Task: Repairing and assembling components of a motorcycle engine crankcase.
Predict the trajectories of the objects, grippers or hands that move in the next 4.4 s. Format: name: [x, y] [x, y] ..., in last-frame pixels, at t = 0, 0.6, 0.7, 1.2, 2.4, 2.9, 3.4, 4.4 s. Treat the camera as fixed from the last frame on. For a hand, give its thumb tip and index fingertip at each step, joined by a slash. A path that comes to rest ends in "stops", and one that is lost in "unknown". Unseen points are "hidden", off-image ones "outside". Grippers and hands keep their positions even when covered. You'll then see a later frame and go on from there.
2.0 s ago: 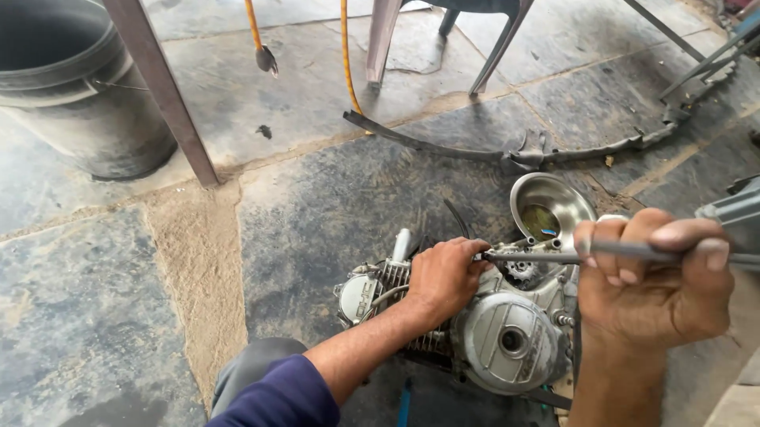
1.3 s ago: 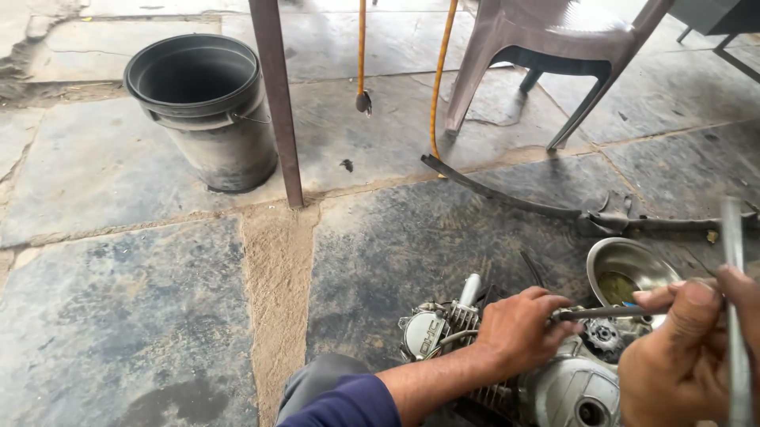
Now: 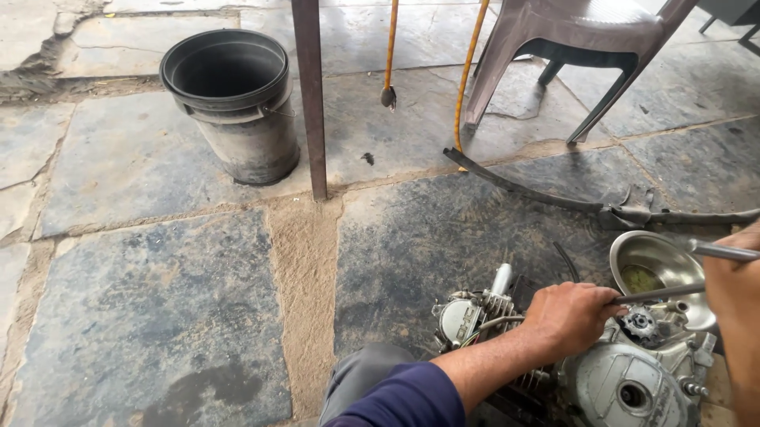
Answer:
steel T-handle socket wrench: [677, 291] [669, 360] [650, 384] [600, 423] [606, 393] [592, 376] outside outside
left hand: [625, 308]/[615, 305] [610, 362]/[605, 343] [589, 375]/[592, 367] [562, 381]/[568, 377] [562, 392]/[548, 381] [563, 391]/[549, 385] outside/[613, 420] outside
right hand: [714, 200]/[712, 234] outside [749, 318]/outside [634, 381]/[680, 397] [596, 417]/[639, 390] [611, 408]/[648, 391] outside outside/[592, 426]

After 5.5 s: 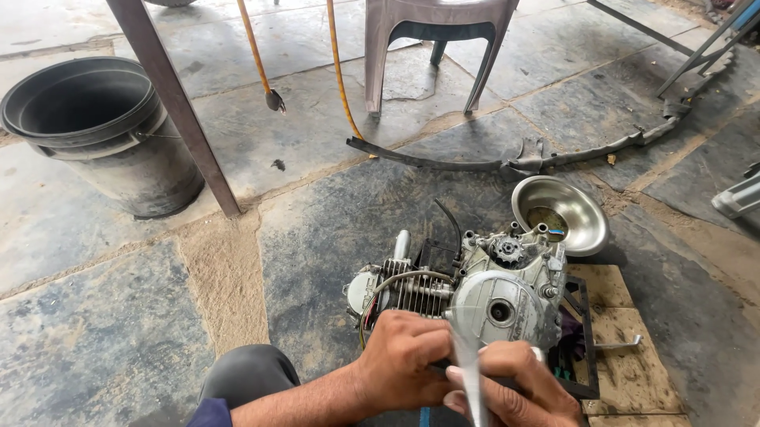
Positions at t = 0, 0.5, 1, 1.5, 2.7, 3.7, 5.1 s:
steel T-handle socket wrench: [465, 370] [443, 386] [455, 387] [484, 404] [493, 387] [485, 368] [558, 388]
left hand: [472, 389]/[456, 362] [457, 377]/[461, 362] [460, 388]/[474, 369] [465, 389]/[486, 360] [470, 385]/[481, 357] [466, 365]/[467, 337] [523, 389]/[542, 380]
right hand: [455, 403]/[451, 370] [445, 403]/[455, 360] [471, 397]/[467, 366] [461, 410]/[474, 380] [499, 403]/[490, 358] [485, 377]/[498, 354] outside/[582, 375]

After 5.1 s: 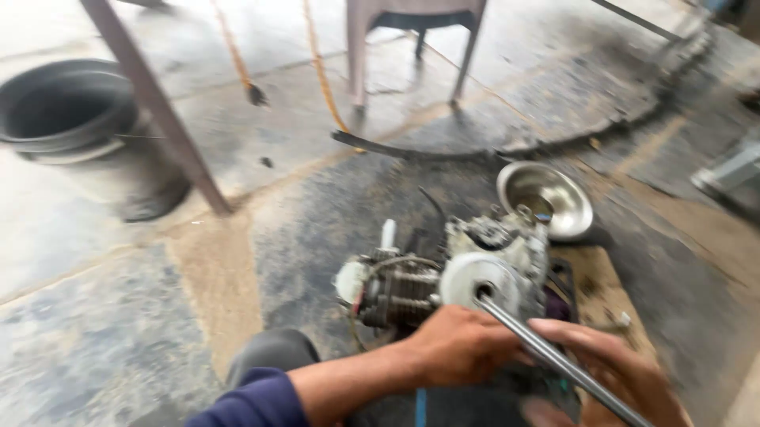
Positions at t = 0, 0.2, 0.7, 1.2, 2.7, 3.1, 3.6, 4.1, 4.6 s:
steel T-handle socket wrench: [540, 352] [542, 351] [551, 351] [548, 356] [559, 360] [544, 360] [561, 376] [541, 364] [552, 372]
left hand: [509, 357]/[526, 347] [524, 359]/[535, 340] [510, 363]/[530, 339] [525, 362]/[540, 336] [537, 369]/[557, 343] [539, 371]/[548, 342] [529, 363]/[528, 346] [531, 359]/[524, 341] [536, 356]/[541, 338]
right hand: [538, 400]/[561, 337] [571, 380]/[558, 359] [666, 326]/[624, 348] [607, 335]/[582, 340] [589, 358]/[575, 341] [569, 365]/[567, 352] [533, 372]/[556, 353] [527, 379]/[559, 344] [540, 369]/[554, 335]

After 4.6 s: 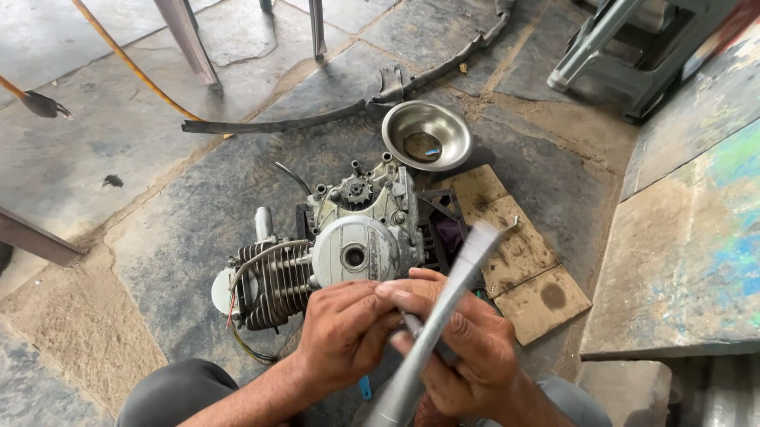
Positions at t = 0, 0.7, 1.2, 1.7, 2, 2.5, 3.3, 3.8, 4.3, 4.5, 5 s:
steel T-handle socket wrench: [416, 326] [444, 303] [442, 305] [468, 274] [546, 234] [462, 228] [462, 219] [465, 221] [451, 212] [443, 213] [439, 226]
left hand: [405, 313]/[407, 293] [410, 309]/[409, 284] [398, 308]/[400, 299] [386, 302]/[392, 275] [378, 297]/[393, 289] [398, 290]/[396, 264] [418, 237]/[426, 220] [413, 234]/[424, 223] [414, 236]/[419, 221] [420, 234]/[412, 231] [422, 244]/[408, 241]
right hand: [399, 330]/[400, 293] [405, 304]/[420, 267] [415, 311]/[416, 266] [461, 282]/[459, 269] [548, 234]/[558, 225] [455, 231]/[472, 226] [440, 217]/[464, 208] [489, 225]/[475, 180] [491, 191]/[472, 168] [491, 228]/[459, 157] [516, 149]/[438, 233]

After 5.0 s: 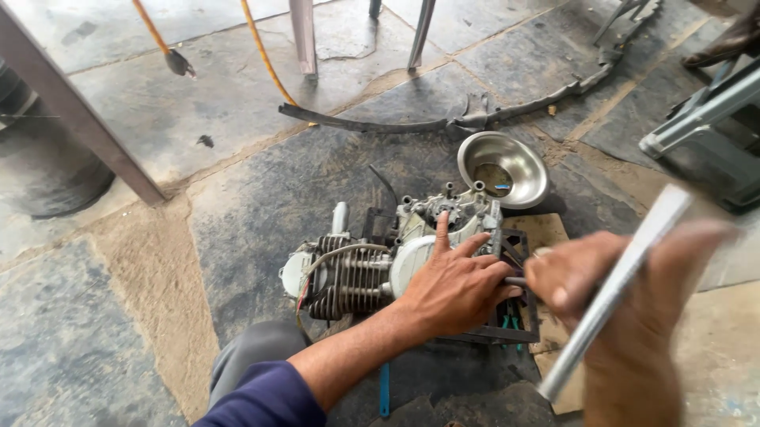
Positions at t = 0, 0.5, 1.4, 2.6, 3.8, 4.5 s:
steel T-handle socket wrench: [552, 285] [529, 263] [535, 262] [537, 241] [550, 254] [553, 248]
left hand: [515, 292]/[495, 283] [504, 287]/[494, 273] [524, 271]/[499, 270] [528, 282]/[546, 276] [547, 285]/[544, 263] [517, 280]/[543, 275]
right hand: [700, 239]/[575, 301] [562, 263]/[556, 242] [575, 304]/[620, 242] [538, 257]/[546, 236] [551, 278]/[575, 247] [580, 276]/[594, 235]

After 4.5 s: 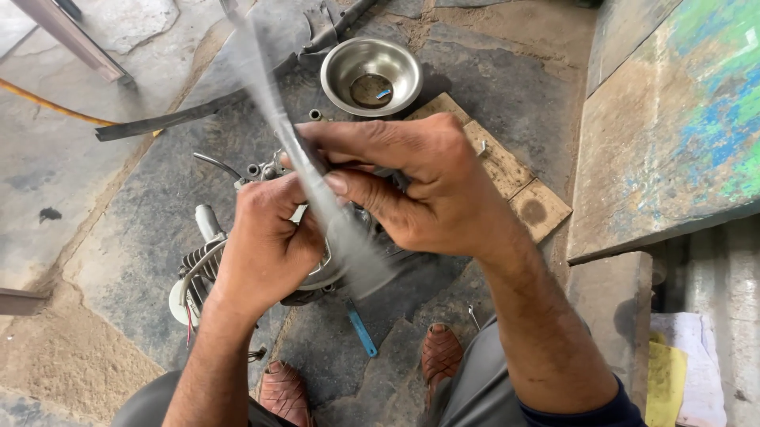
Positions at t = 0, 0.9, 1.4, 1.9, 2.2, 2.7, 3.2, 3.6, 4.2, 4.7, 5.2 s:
steel T-handle socket wrench: [311, 160] [311, 164] [314, 174] [336, 158] [426, 122] [650, 83] [474, 154] [464, 253] [427, 284] [368, 336] [368, 336]
engine cover bolt: hidden hidden hidden hidden [362, 211] [299, 226] [224, 244] hidden hidden hidden hidden
left hand: [323, 207]/[342, 187] [339, 188]/[328, 165] [334, 189]/[325, 176] [351, 183]/[328, 148] [361, 212]/[358, 186] [354, 206]/[356, 202] [196, 240]/[215, 224] [284, 309]/[267, 291] [244, 296]/[238, 292] [178, 280]/[192, 281] [213, 238]/[211, 232]
right hand: [327, 180]/[309, 129] [304, 200]/[303, 157] [307, 210]/[297, 166] [307, 185]/[301, 141] [369, 124]/[355, 91] [587, 22]/[568, 39] [471, 77]/[465, 76] [465, 202]/[467, 209] [451, 249]/[462, 255] [357, 256]/[374, 241] [346, 266]/[348, 257]

